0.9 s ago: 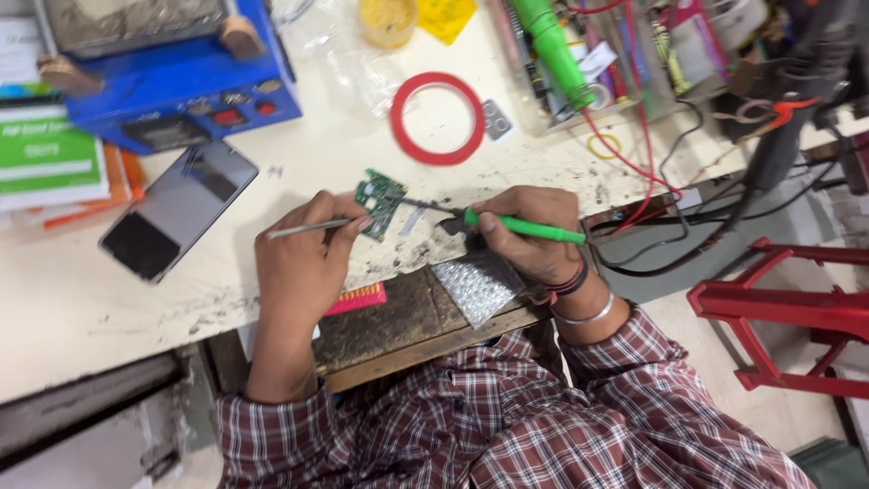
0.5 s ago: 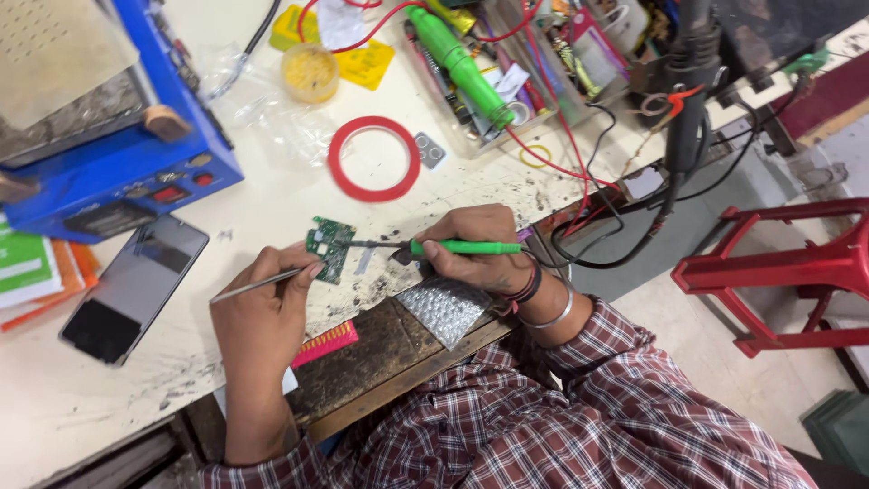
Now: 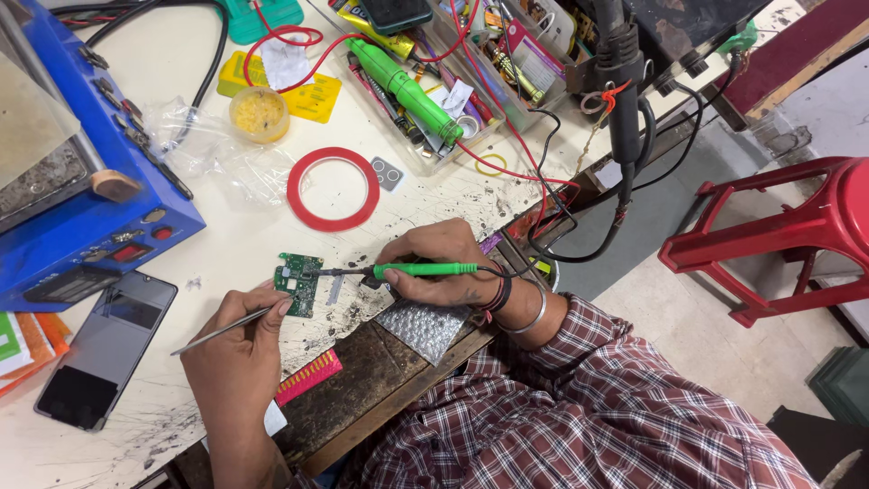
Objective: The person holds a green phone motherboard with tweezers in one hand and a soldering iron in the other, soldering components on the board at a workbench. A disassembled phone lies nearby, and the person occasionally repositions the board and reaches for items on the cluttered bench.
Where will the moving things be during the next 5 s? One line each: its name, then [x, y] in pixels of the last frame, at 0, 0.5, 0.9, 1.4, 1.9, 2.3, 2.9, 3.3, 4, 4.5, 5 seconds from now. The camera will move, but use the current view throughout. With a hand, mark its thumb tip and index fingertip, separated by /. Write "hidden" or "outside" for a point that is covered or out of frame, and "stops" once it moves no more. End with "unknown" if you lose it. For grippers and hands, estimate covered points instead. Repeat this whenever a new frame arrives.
green soldering iron: [402, 270] [411, 273] [417, 271] [429, 261] [440, 252] [466, 254] [469, 259] stops
metal tweezers: [224, 329] [228, 328] [236, 323] [256, 307] [274, 295] [284, 301] stops
green phone motherboard: [297, 283] [300, 283] [304, 279] [315, 270] [325, 265] [333, 266] stops
left hand: [286, 300]/[276, 301] [289, 298]/[277, 301] [294, 295]/[283, 298] [307, 286]/[294, 285] [319, 279]/[306, 283] [332, 282]/[312, 287] stops
right hand: [387, 275]/[387, 266] [401, 273]/[391, 268] [402, 270]/[396, 267] [411, 260]/[405, 256] [423, 250]/[419, 246] [440, 246]/[444, 244] [442, 253]/[450, 249] stops

